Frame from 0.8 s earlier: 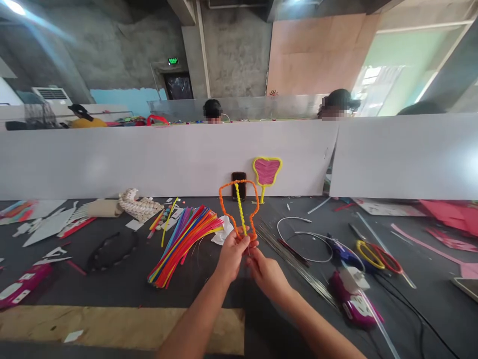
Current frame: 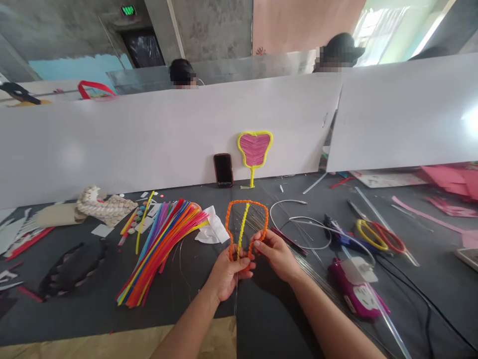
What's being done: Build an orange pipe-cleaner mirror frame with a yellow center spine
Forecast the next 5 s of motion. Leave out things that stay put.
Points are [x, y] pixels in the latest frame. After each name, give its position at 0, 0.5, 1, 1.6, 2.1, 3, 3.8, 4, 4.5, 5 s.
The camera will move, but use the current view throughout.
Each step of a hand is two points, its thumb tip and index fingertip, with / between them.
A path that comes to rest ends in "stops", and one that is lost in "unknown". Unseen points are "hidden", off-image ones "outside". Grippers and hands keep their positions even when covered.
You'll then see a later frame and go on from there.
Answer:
orange pipe-cleaner frame with yellow spine: [243, 229] [243, 235] [241, 242] [246, 244] [247, 243] [253, 286] [257, 279] [257, 279] [246, 244] [247, 238]
left hand: [252, 257]/[243, 254] [245, 250]/[246, 249] [225, 238]/[228, 237] [232, 243]/[233, 245] [229, 241]/[233, 249] [247, 252]/[250, 261] [254, 262]/[254, 266] [254, 261]/[253, 266] [233, 244]/[231, 247] [238, 249]/[235, 242]
right hand: [254, 242]/[256, 240] [253, 241]/[256, 240] [254, 243]/[254, 239] [241, 258]/[240, 256] [246, 249]/[244, 252] [255, 248]/[245, 244] [255, 248]/[247, 248] [253, 247]/[247, 249] [275, 225]/[274, 217] [259, 236]/[257, 234]

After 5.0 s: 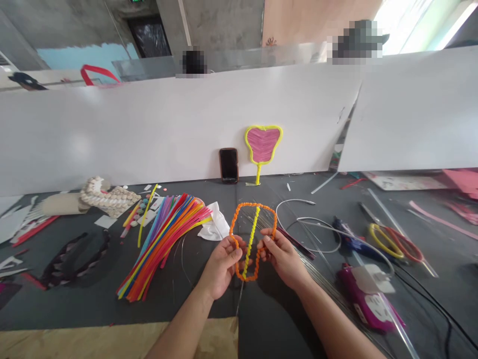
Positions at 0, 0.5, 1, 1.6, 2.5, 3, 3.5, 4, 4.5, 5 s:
orange pipe-cleaner frame with yellow spine: [252, 237] [251, 235] [243, 232] [243, 232] [236, 239] [239, 243] [242, 242] [253, 229] [247, 230] [249, 234]
left hand: [242, 248]/[239, 241] [260, 271]/[253, 263] [255, 263]/[246, 256] [255, 260]/[245, 256] [247, 251]/[243, 243] [244, 233]/[245, 227] [252, 244]/[256, 245] [237, 232]/[227, 224] [255, 257]/[251, 253] [257, 258]/[251, 255]
right hand: [265, 236]/[263, 234] [265, 237]/[262, 233] [262, 239]/[259, 233] [262, 240]/[259, 239] [250, 249]/[250, 252] [249, 251]/[249, 257] [249, 251]/[252, 265] [263, 242]/[258, 245] [258, 240]/[253, 239] [256, 241]/[260, 252]

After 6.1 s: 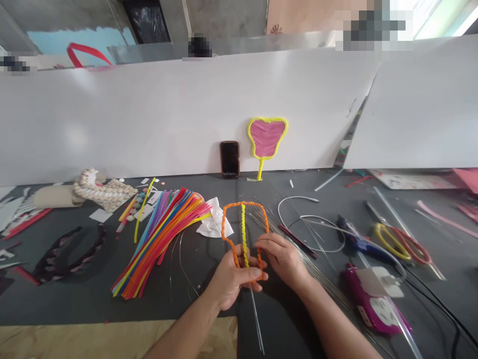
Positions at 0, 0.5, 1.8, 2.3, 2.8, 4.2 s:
orange pipe-cleaner frame with yellow spine: [245, 239] [247, 234] [245, 234] [250, 231] [248, 232] [241, 233]
left hand: [264, 270]/[249, 259] [264, 268]/[252, 258] [266, 270]/[253, 261] [244, 243]/[247, 244] [233, 236]/[232, 234] [243, 243]/[242, 242]
right hand: [267, 244]/[254, 247] [268, 242]/[258, 239] [265, 238]/[261, 242] [267, 236]/[261, 234] [248, 257]/[246, 253] [264, 237]/[261, 237]

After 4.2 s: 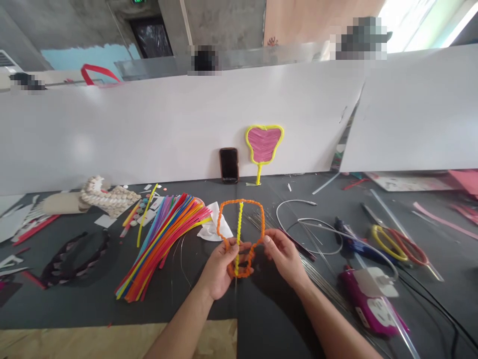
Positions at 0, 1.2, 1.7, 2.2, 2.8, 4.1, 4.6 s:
orange pipe-cleaner frame with yellow spine: [240, 235] [240, 237] [240, 237] [248, 237] [256, 255] [259, 277] [253, 245]
left hand: [241, 246]/[241, 245] [253, 260]/[243, 247] [254, 260]/[244, 247] [235, 241]/[237, 237] [242, 246]/[241, 251] [257, 260]/[255, 268] [240, 246]/[238, 251]
right hand: [262, 239]/[259, 239] [258, 250]/[248, 244] [265, 233]/[259, 236] [268, 232]/[265, 235] [277, 231]/[277, 219] [257, 247]/[249, 250] [276, 227]/[271, 219]

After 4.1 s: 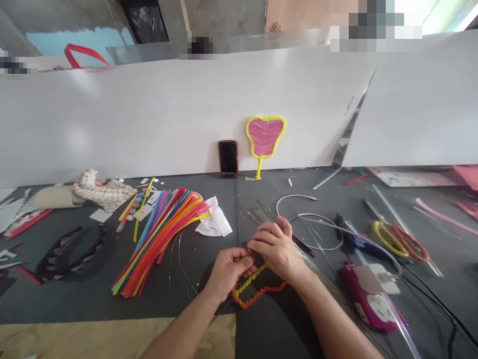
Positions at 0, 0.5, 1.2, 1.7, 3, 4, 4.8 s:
orange pipe-cleaner frame with yellow spine: [258, 273] [252, 240] [251, 278] [237, 277] [242, 236] [240, 230] [243, 233]
left hand: [256, 256]/[253, 264] [239, 242]/[237, 247] [238, 241]/[239, 233] [227, 236]/[231, 234] [255, 265]/[251, 250] [258, 261]/[248, 256] [262, 264]/[251, 258]
right hand: [256, 242]/[248, 246] [276, 223]/[271, 214] [260, 235]/[252, 234] [259, 236]/[249, 237] [267, 231]/[261, 236] [253, 240]/[254, 247] [256, 241]/[254, 243]

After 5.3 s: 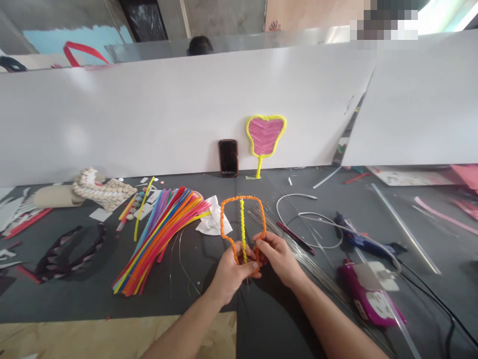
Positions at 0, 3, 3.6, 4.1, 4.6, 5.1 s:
orange pipe-cleaner frame with yellow spine: [243, 232] [263, 234] [242, 243] [248, 234] [243, 231] [250, 225]
left hand: [263, 262]/[252, 257] [233, 263]/[231, 238] [225, 233]/[226, 221] [246, 254]/[244, 233] [257, 262]/[252, 253] [258, 261]/[256, 254]
right hand: [256, 239]/[254, 242] [269, 236]/[264, 237] [265, 235]/[258, 233] [266, 233]/[263, 237] [256, 241]/[256, 244] [268, 230]/[263, 233]

